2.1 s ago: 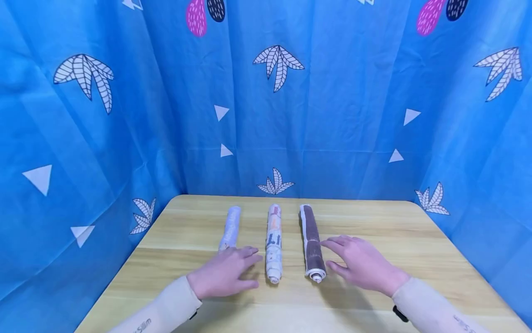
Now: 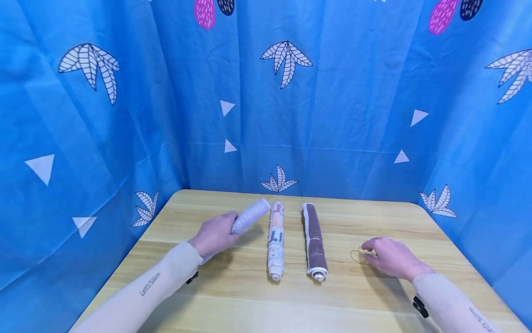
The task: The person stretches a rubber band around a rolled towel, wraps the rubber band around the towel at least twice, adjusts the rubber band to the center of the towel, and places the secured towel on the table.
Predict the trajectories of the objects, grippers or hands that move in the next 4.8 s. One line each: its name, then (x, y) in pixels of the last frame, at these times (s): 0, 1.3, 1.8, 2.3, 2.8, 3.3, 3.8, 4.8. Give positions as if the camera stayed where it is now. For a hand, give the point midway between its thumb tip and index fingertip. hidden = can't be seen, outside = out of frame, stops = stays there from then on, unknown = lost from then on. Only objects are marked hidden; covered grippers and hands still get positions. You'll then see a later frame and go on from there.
lavender striped rolled towel: (235, 229) (249, 247) (251, 246) (253, 249) (254, 251) (254, 253) (254, 253) (261, 257)
thin yellow rubber band: (356, 255) (356, 255) (356, 255) (356, 255) (356, 255) (347, 263) (336, 252) (308, 251)
left hand: (235, 229) (253, 246) (258, 250) (264, 242) (271, 247) (271, 249) (269, 249) (275, 253)
right hand: (361, 255) (365, 256) (362, 256) (359, 257) (361, 263) (341, 261) (332, 247) (306, 251)

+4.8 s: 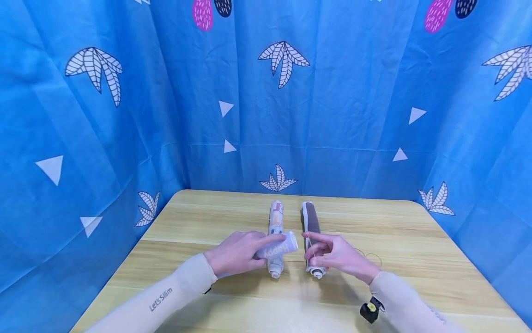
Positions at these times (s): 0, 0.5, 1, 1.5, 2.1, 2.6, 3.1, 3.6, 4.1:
lavender striped rolled towel: (258, 253) (262, 255) (261, 256) (263, 256) (264, 256) (262, 257) (253, 255) (255, 258) (264, 269)
thin yellow rubber band: (306, 248) (300, 243) (297, 244) (293, 246) (287, 246) (281, 246) (282, 231) (276, 242) (289, 225)
left hand: (273, 250) (276, 253) (275, 254) (278, 254) (282, 251) (274, 248) (262, 232) (262, 231) (273, 238)
right hand: (304, 247) (292, 242) (288, 241) (282, 244) (281, 243) (282, 242) (296, 235) (280, 262) (297, 214)

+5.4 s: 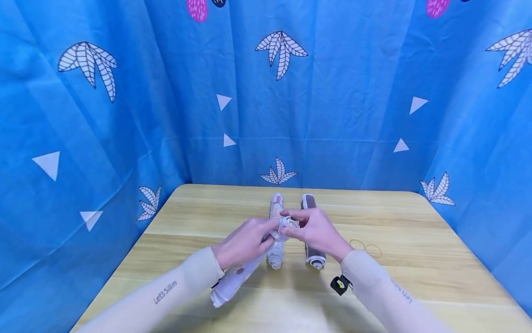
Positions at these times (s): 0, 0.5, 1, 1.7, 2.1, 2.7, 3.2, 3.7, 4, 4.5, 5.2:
lavender striped rolled towel: (252, 262) (252, 261) (252, 261) (257, 248) (258, 243) (257, 245) (257, 252) (259, 246) (259, 242) (259, 244) (263, 254)
left hand: (272, 238) (276, 242) (275, 244) (276, 228) (277, 230) (279, 234) (283, 233) (280, 236) (275, 238) (272, 241) (277, 243)
right hand: (276, 225) (278, 233) (277, 238) (284, 219) (288, 218) (290, 217) (286, 219) (286, 227) (286, 230) (284, 228) (289, 221)

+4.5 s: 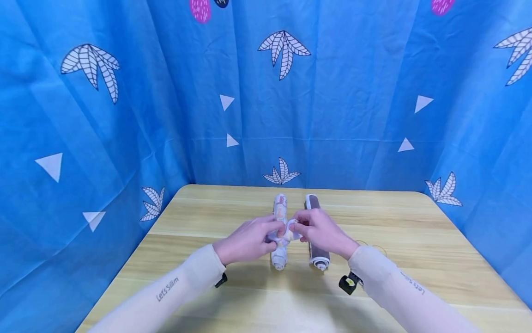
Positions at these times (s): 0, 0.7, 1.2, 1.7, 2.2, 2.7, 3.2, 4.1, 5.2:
lavender striped rolled towel: (262, 246) (266, 256) (267, 257) (271, 258) (267, 255) (269, 245) stops
left hand: (275, 243) (281, 245) (284, 243) (287, 246) (279, 243) (279, 236) (285, 233) (280, 239) (284, 231)
right hand: (287, 230) (292, 223) (290, 224) (298, 220) (290, 225) (295, 217) (294, 215) (297, 219) (290, 220)

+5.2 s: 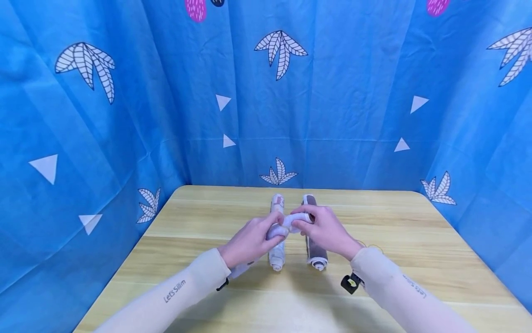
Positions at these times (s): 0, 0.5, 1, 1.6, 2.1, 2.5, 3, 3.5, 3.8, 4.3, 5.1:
left hand: (282, 231) (286, 229) (286, 234) (282, 243) (281, 240) (277, 235) (280, 232) (279, 240) (275, 235) (277, 234) (281, 231)
right hand: (288, 220) (292, 219) (290, 224) (296, 222) (296, 218) (292, 222) (295, 214) (297, 215) (301, 212) (298, 208) (299, 209)

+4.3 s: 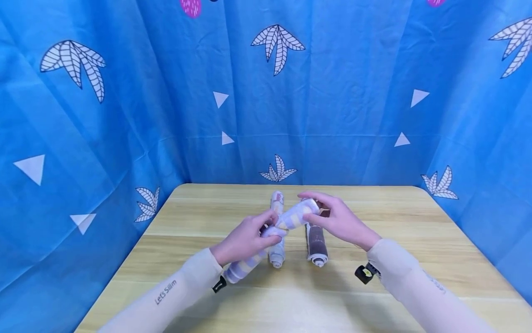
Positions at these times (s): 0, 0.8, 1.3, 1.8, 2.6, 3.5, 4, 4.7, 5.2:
lavender striped rolled towel: (269, 238) (272, 235) (273, 239) (272, 239) (279, 242) (281, 245) (278, 239) stops
left hand: (276, 234) (281, 231) (277, 242) (276, 240) (285, 240) (282, 252) (277, 237) (283, 242) (284, 239)

